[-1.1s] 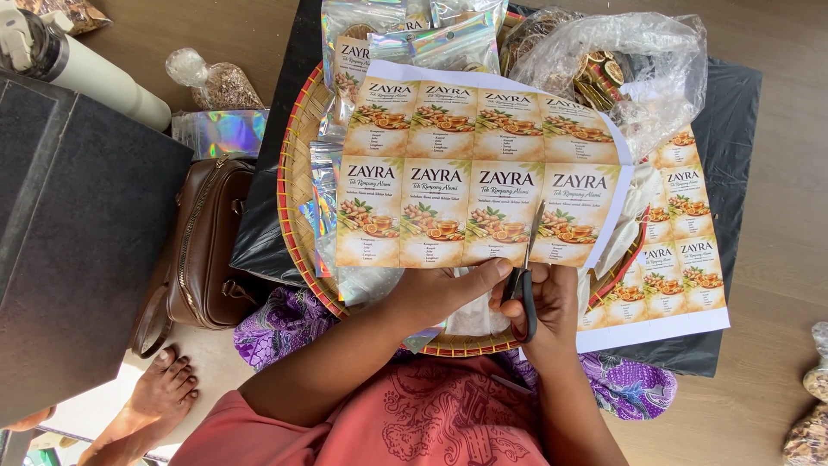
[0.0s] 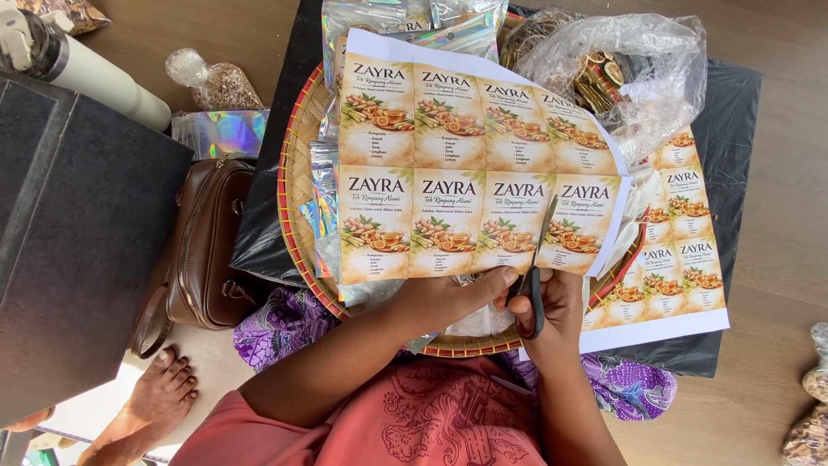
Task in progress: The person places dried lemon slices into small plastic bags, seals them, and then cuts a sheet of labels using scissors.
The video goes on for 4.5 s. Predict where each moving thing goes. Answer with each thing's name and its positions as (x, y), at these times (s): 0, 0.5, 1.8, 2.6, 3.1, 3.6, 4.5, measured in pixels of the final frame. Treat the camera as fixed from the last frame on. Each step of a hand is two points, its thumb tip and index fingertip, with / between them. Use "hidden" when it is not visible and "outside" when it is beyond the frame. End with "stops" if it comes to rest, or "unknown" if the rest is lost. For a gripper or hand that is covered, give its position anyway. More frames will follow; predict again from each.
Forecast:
black and red scissors: (533, 269) (535, 268) (548, 269) (547, 268) (547, 267) (535, 259) (593, 285)
sheet of ZAYRA labels: (484, 166) (489, 168) (502, 182) (501, 182) (502, 180) (480, 165) (471, 159)
single ZAYRA label: (580, 224) (583, 228) (598, 241) (596, 240) (602, 242) (578, 235) (549, 215)
left hand: (495, 276)/(511, 281) (494, 278)/(512, 287) (512, 286)/(508, 308) (513, 285)/(508, 311) (517, 289)/(510, 310) (505, 269)/(512, 287) (484, 281)/(484, 233)
right hand: (513, 302)/(546, 237) (516, 300)/(545, 241) (529, 307)/(520, 276) (527, 309)/(541, 267) (526, 305)/(527, 276) (513, 293)/(506, 298) (548, 334)/(564, 246)

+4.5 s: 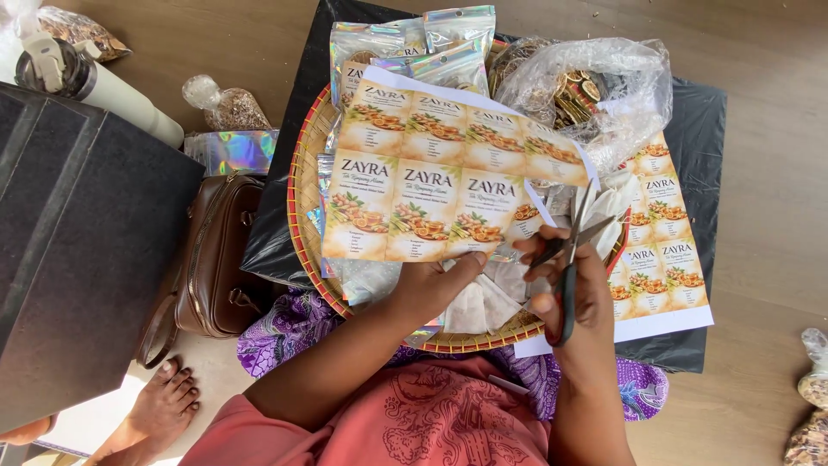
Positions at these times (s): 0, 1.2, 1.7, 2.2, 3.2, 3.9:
black and red scissors: (569, 259) (724, 236) (716, 220) (713, 214) (639, 233) (504, 276)
sheet of ZAYRA labels: (463, 166) (683, 222) (675, 201) stops
single ZAYRA label: (528, 214) (528, 214) (528, 214) (528, 214) (515, 203) (449, 181)
left hand: (477, 271)/(476, 229) (521, 282)/(552, 265) (523, 284)/(554, 271) (499, 237)/(537, 216) (502, 253)/(502, 248) (475, 221)/(462, 201)
right hand: (531, 300)/(545, 231) (693, 256)/(743, 229) (682, 230)/(690, 212) (670, 226)/(689, 201) (562, 228)/(604, 211) (471, 295)/(491, 245)

